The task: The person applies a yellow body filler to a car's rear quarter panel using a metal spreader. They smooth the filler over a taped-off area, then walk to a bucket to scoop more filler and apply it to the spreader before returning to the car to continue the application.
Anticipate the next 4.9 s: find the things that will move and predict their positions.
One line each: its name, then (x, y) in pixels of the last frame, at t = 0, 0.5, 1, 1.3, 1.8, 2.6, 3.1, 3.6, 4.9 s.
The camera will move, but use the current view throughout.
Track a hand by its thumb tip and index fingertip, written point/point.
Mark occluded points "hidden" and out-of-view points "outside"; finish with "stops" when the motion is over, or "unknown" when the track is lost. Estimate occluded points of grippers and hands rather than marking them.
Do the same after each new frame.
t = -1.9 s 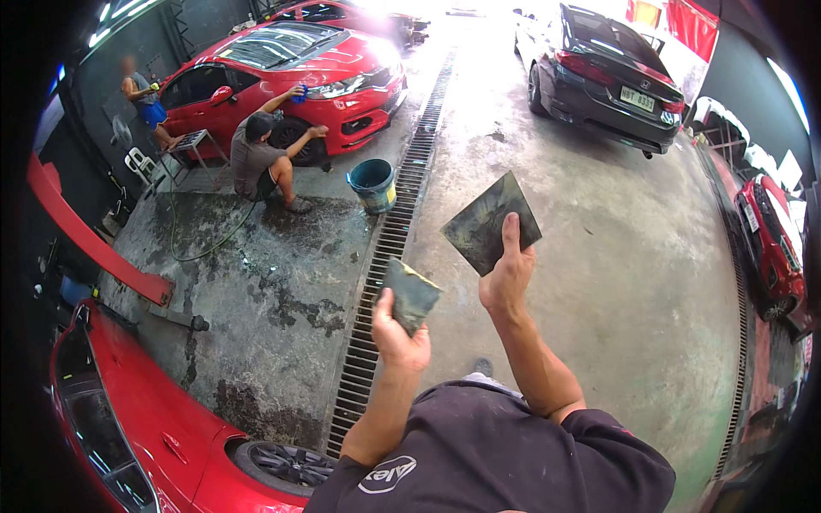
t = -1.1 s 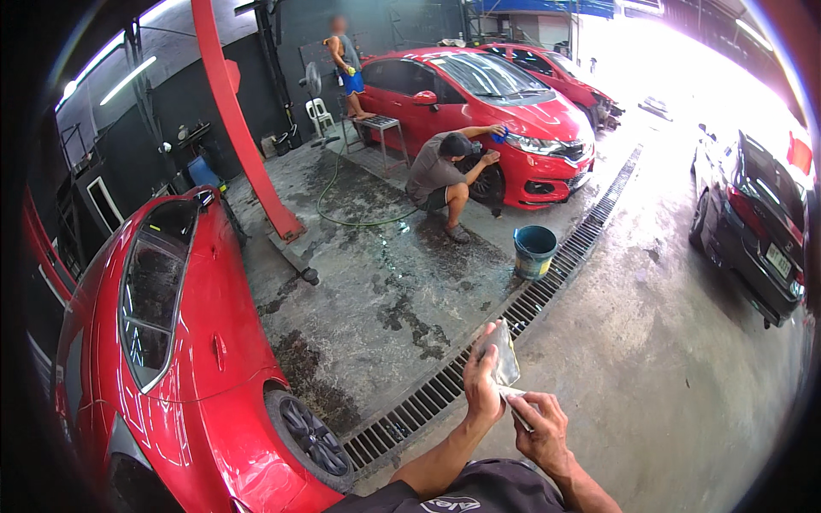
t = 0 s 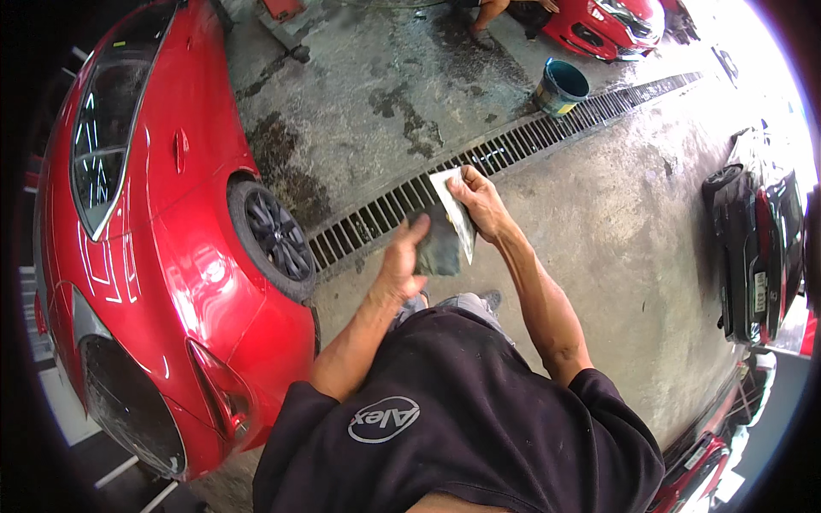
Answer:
smaller metal spreader: (436, 244) (383, 215) (417, 229) (414, 276) (411, 267) (501, 220) (544, 202) (538, 207) (570, 259)
larger metal spreader: (453, 209) (417, 235) (391, 179) (383, 161) (420, 180) (551, 210) (580, 274) (554, 257) (580, 291)
left hand: (425, 216)/(436, 211) (367, 199)/(362, 188) (390, 216)/(407, 205) (395, 267)/(413, 267) (394, 251)/(405, 248) (485, 202)/(482, 198) (535, 175)/(535, 157) (524, 188)/(525, 168) (568, 262)/(572, 282)
right hand: (449, 180)/(446, 183) (422, 239)/(419, 228) (386, 162)/(385, 174) (377, 143)/(374, 150) (411, 150)/(411, 166) (561, 212)/(565, 189) (577, 279)/(581, 264) (545, 283)/(563, 259) (560, 319)/(572, 303)

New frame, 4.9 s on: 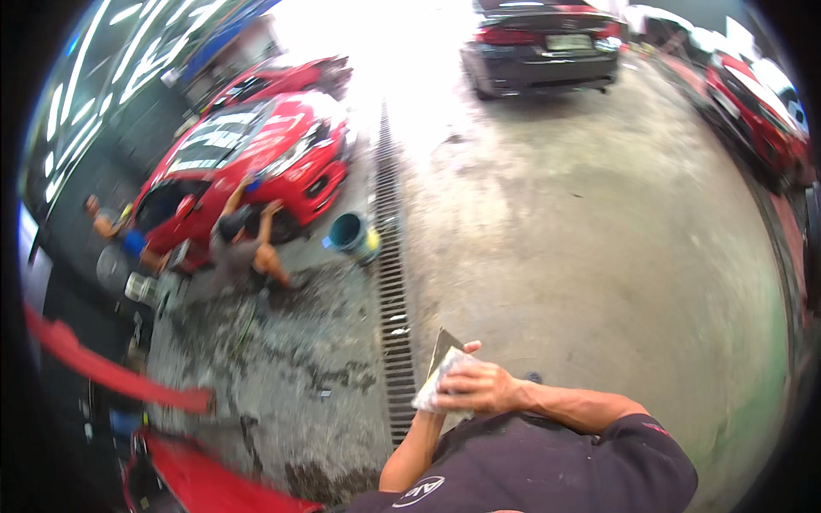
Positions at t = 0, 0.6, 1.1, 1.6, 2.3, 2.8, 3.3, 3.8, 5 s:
smaller metal spreader: (444, 350) (574, 305) (627, 218) (626, 177) (670, 138) (649, 100) (647, 84) (662, 71) (667, 55)
larger metal spreader: (439, 382) (613, 307) (669, 253) (679, 193) (675, 125) (656, 95) (651, 80) (662, 66) (662, 51)
left hand: (446, 352)/(467, 352) (575, 281)/(574, 284) (627, 198)/(625, 203) (629, 167)/(628, 170) (670, 126)/(674, 133) (650, 95)/(652, 99) (647, 79)/(649, 83) (660, 67)/(662, 70) (664, 52)/(663, 54)
right hand: (462, 402)/(440, 397) (610, 283)/(616, 290) (672, 242)/(679, 252) (679, 201)/(681, 192) (690, 131)/(679, 132) (690, 130)/(691, 134) (698, 109)/(696, 112) (692, 56)/(690, 57) (685, 20)/(684, 21)

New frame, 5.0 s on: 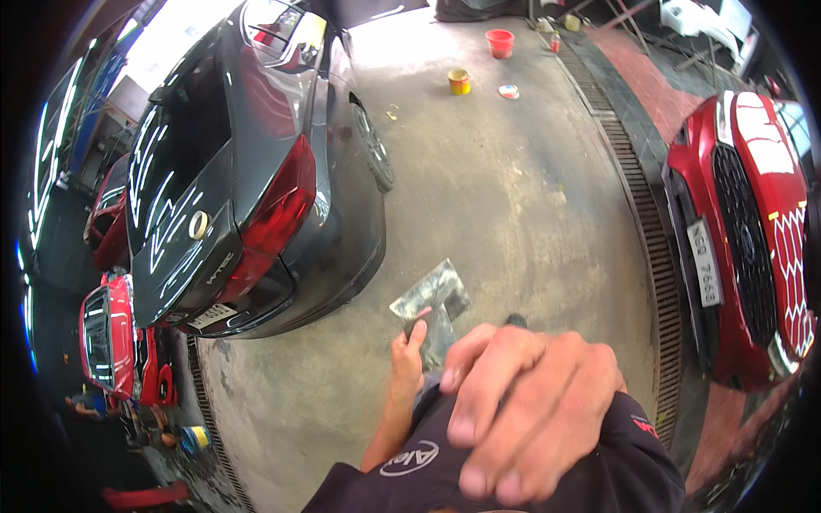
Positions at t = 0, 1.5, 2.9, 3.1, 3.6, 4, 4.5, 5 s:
smaller metal spreader: (434, 336) (613, 460) (675, 299) (660, 265) (649, 167) (603, 97) (540, 53) (538, 41)
larger metal spreader: (432, 291) hidden (697, 288) (677, 258) (671, 175) (636, 123) (608, 71) (588, 38)
left hand: (426, 318)/(432, 307) (606, 474)/(605, 443) (680, 284)/(675, 296) (654, 234)/(648, 248) (643, 151)/(636, 159) (595, 87)/(590, 94) (526, 45)/(529, 50) (527, 37)/(526, 40)
right hand: (532, 465)/(510, 464) (626, 475)/(629, 469) (704, 248)/(697, 253) (673, 233)/(673, 241) (648, 145)/(648, 156) (614, 105)/(613, 112) (591, 55)/(590, 64) (576, 26)/(573, 36)

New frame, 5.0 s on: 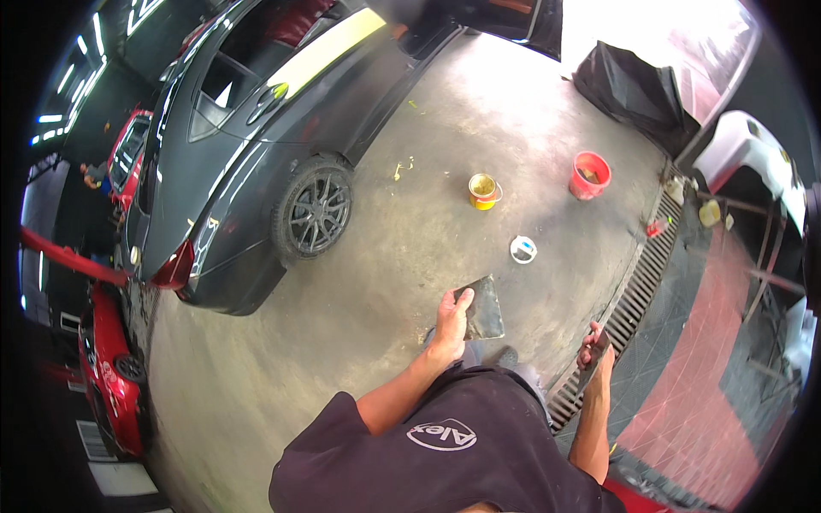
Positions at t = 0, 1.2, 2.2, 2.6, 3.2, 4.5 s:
smaller metal spreader: (480, 309) (435, 194) (430, 182) (486, 211) (487, 208) (494, 179)
larger metal spreader: (594, 359) (507, 112) (504, 133) (505, 169) (491, 196) (502, 158)
left hand: (469, 291)/(471, 290) (422, 189)/(420, 198) (420, 177)/(411, 190) (482, 209)/(474, 212) (487, 207)/(482, 212) (487, 180)/(486, 182)
right hand: (609, 326)/(590, 327) (507, 109)/(506, 110) (503, 130)/(503, 129) (506, 167)/(507, 165) (490, 193)/(491, 194) (511, 158)/(503, 153)

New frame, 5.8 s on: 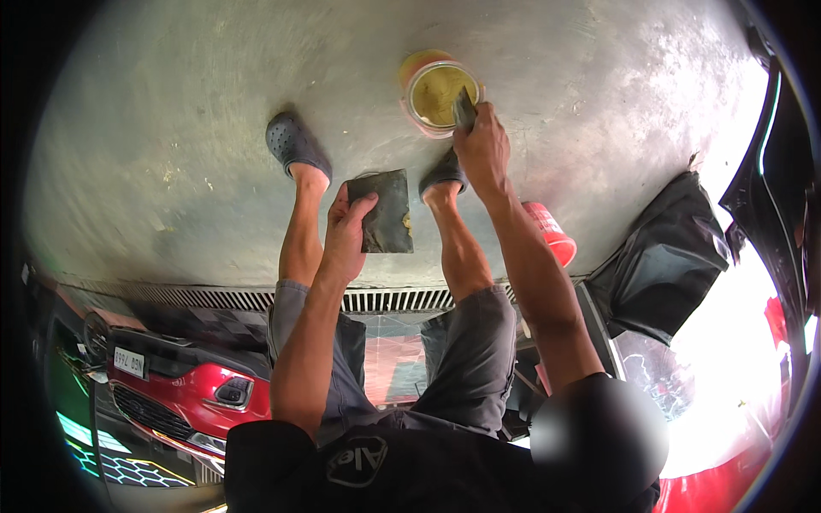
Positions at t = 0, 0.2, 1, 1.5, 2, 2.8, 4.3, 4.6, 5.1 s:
smaller metal spreader: (381, 212) (362, 210) (362, 197) (467, 275) (426, 325) (304, 251) (328, 249) (328, 251) (341, 258)
larger metal spreader: (464, 110) (450, 86) (471, 123) (513, 286) (494, 271) (294, 207) (306, 212) (308, 215) (326, 217)
hardener tube with orange nozzle: (380, 201) (380, 201) (380, 201) (380, 201) (380, 201) (383, 198) (381, 263) (379, 264) (375, 278)
left hand: (373, 196)/(372, 186) (355, 196)/(356, 185) (350, 184)/(352, 173) (459, 252)/(467, 241) (421, 312)/(432, 305) (285, 247)/(298, 234) (314, 245)/(323, 236) (315, 244)/(325, 236) (333, 246)/(342, 249)
right hand: (467, 126)/(477, 110) (450, 93)/(452, 85) (474, 127)/(483, 121) (500, 296)/(510, 294) (499, 282)/(493, 265) (393, 203)/(378, 196) (389, 263)/(378, 245) (389, 265)/(374, 247) (392, 274)/(373, 261)

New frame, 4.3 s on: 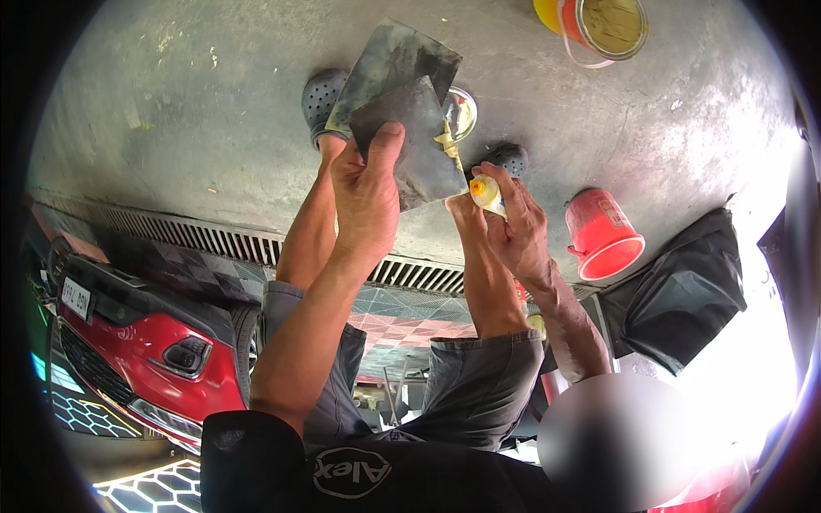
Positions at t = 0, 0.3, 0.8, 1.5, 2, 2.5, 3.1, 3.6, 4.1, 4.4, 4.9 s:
smaller metal spreader: (410, 144) (411, 148) (426, 169) (410, 141) (400, 132) stops
larger metal spreader: (395, 67) (397, 73) (424, 89) (390, 65) (379, 56) (382, 47) (385, 46) (391, 46) (394, 44) (396, 42) (404, 39)
hardener tube with orange nozzle: (489, 195) (484, 196) (473, 218) (495, 195) (481, 187) (481, 190) (483, 195) (477, 202) (479, 209) (481, 213) (482, 216)
left hand: (392, 126)/(404, 122) (395, 124)/(408, 124) (423, 141)/(431, 155) (391, 124)/(400, 112) (376, 118)/(384, 106) (380, 109)/(396, 108) (380, 112)/(389, 102) (383, 107)/(403, 103) (384, 109)/(402, 101) stops
right hand: (488, 203)/(489, 165) (486, 206)/(483, 167) (487, 222)/(474, 189) (498, 213)/(495, 174) (485, 212)/(484, 166) (501, 213)/(485, 171) (489, 224)/(485, 173) (489, 226)/(484, 183) (497, 229)/(488, 185) (491, 232)/(484, 192) (480, 233)/(489, 196)

